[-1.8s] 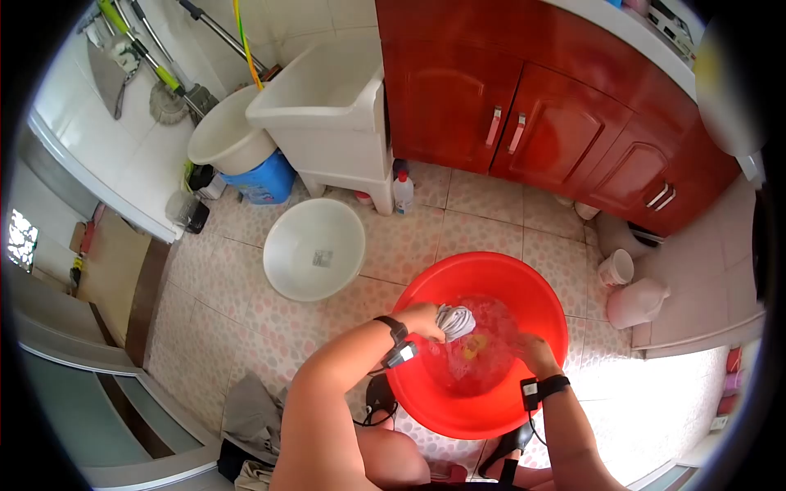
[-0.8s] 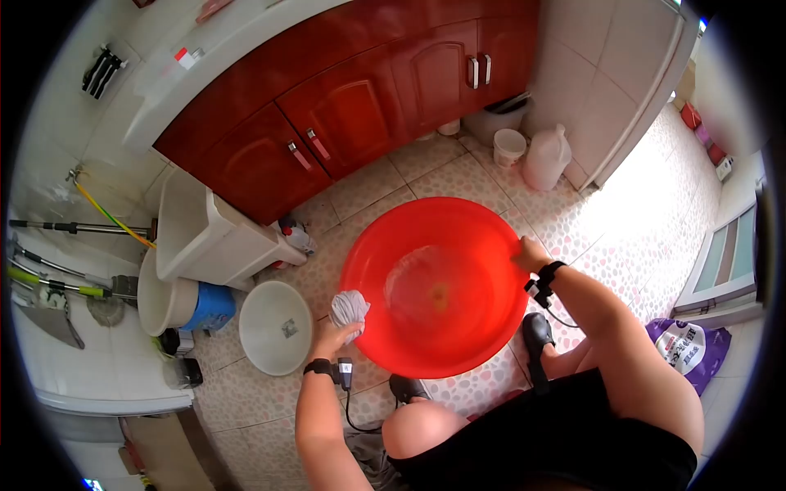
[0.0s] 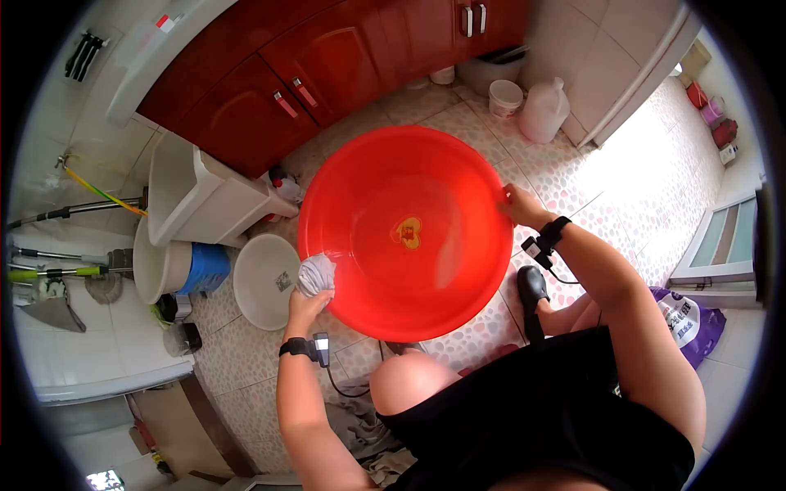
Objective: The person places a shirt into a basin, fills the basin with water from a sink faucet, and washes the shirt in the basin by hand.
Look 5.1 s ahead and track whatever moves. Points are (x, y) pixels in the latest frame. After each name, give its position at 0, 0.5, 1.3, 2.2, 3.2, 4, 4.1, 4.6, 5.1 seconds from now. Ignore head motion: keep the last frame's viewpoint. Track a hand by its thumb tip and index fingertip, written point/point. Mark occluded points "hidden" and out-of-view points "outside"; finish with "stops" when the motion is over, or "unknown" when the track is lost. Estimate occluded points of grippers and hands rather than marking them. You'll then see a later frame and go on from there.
red plastic basin: (405, 233) (422, 225) (453, 235) (402, 199) (489, 229) (480, 165) (471, 171) (434, 181) (415, 185)
white printed T-shirt: (316, 275) (317, 251) (340, 236) (290, 225) (374, 209) (371, 161) (362, 174) (341, 194) (326, 217)
left hand: (331, 291)/(322, 272) (323, 259)/(323, 253) (334, 231)/(343, 231) (294, 227)/(300, 224) (371, 204)/(380, 210) (377, 161)/(382, 163) (367, 179)/(370, 179) (348, 201)/(351, 198) (338, 224)/(338, 217)
right hand: (497, 205)/(501, 190) (507, 177)/(500, 153) (539, 173)/(536, 169) (485, 155)/(479, 141) (579, 183)/(582, 188) (562, 141)/(559, 138) (555, 143)/(550, 135) (519, 145)/(514, 146) (498, 136)/(501, 137)

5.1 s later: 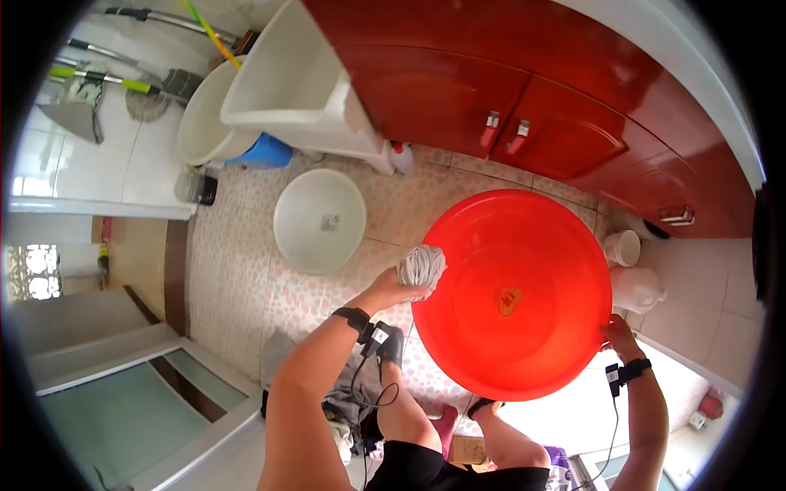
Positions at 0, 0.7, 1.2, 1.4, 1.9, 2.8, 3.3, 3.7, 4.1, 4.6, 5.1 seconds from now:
red plastic basin: (512, 296) (293, 372) hidden hidden hidden hidden hidden hidden hidden hidden hidden
white printed T-shirt: (421, 268) (107, 352) hidden hidden hidden hidden hidden hidden hidden hidden hidden
left hand: (427, 291)/(431, 273) (91, 377)/(104, 370) unknown
right hand: (599, 323)/(600, 316) (519, 482)/(522, 433) unknown

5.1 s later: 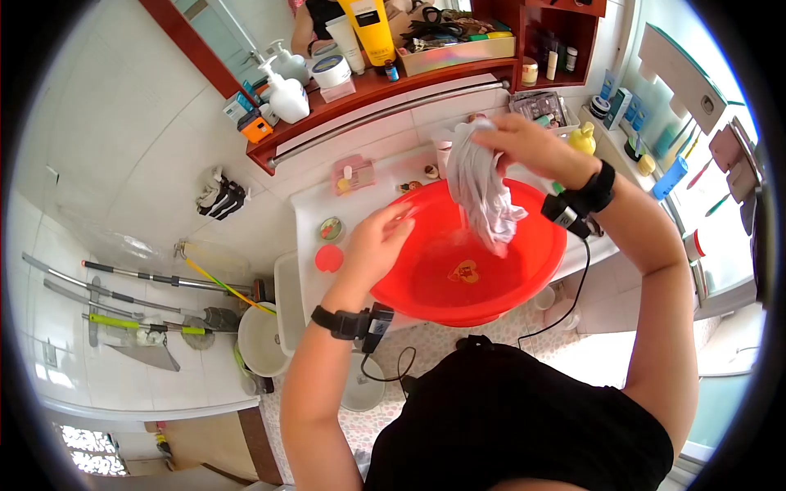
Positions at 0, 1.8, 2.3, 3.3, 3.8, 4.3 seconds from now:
white printed T-shirt: (481, 187) hidden (429, 140) (460, 254) stops

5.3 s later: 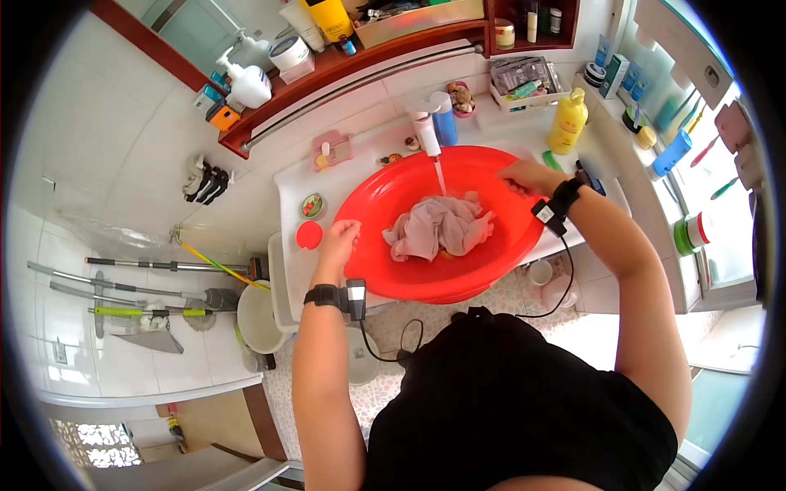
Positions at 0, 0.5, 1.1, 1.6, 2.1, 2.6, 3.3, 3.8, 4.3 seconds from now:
white printed T-shirt: (438, 228) (438, 228) (438, 228) (438, 228) (438, 228) (438, 228) (425, 223) (439, 215) (434, 205)
right hand: (498, 171)/(511, 180) (496, 173)/(497, 185) (497, 170)/(495, 180) (497, 167)/(493, 172) (501, 161)/(494, 165) (444, 159)/(438, 156) (418, 208)/(417, 211) (430, 206)/(448, 216) (432, 193)/(434, 192)

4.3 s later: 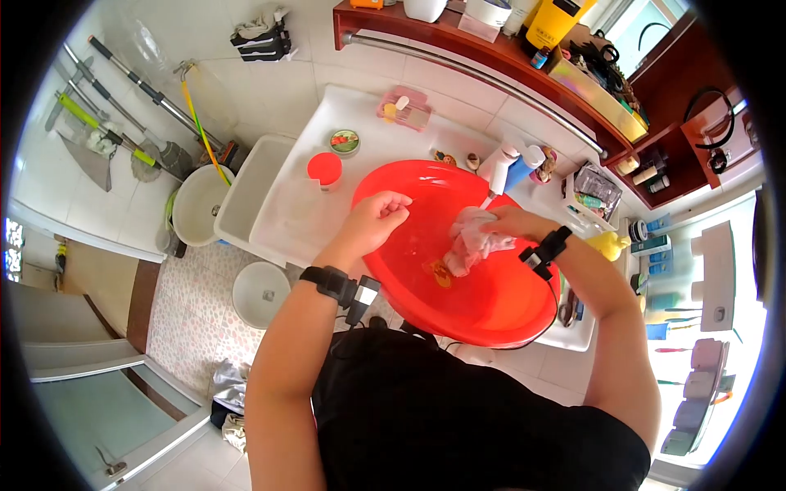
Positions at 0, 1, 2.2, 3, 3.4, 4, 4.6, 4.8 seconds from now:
white printed T-shirt: (474, 238) (448, 230) (459, 230) (435, 234) (459, 241) (502, 222) (459, 240) (454, 245)
right hand: (485, 229)/(482, 227) (445, 232)/(440, 239) (503, 208)/(496, 199) (447, 237)/(431, 227) (449, 243)/(449, 245) (521, 211)/(518, 204) (479, 234)/(474, 224) (502, 207)/(499, 199)

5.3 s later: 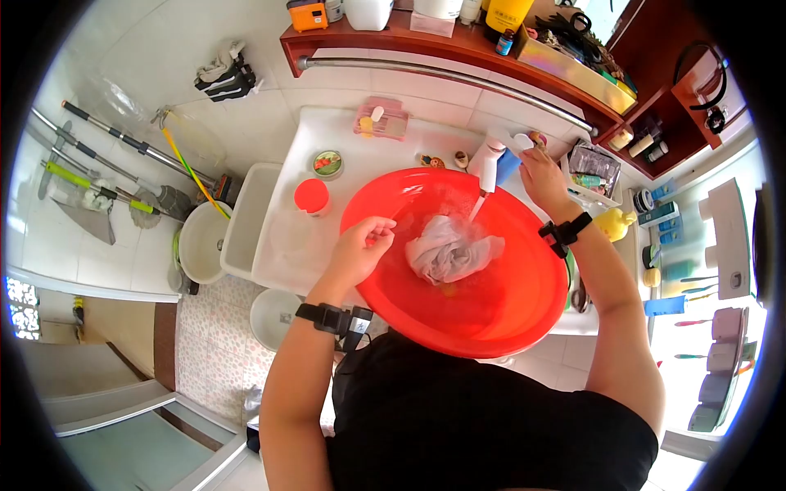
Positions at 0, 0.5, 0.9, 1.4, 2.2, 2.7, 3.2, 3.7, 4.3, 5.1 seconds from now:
right hand: (524, 166)/(522, 156) (526, 169)/(522, 157) (524, 170)/(521, 157) (523, 170)/(521, 157) (523, 170)/(522, 159) (522, 169)/(523, 163) (523, 170)/(522, 161) (522, 170)/(523, 161) (523, 170)/(523, 161) (535, 204)/(532, 187)

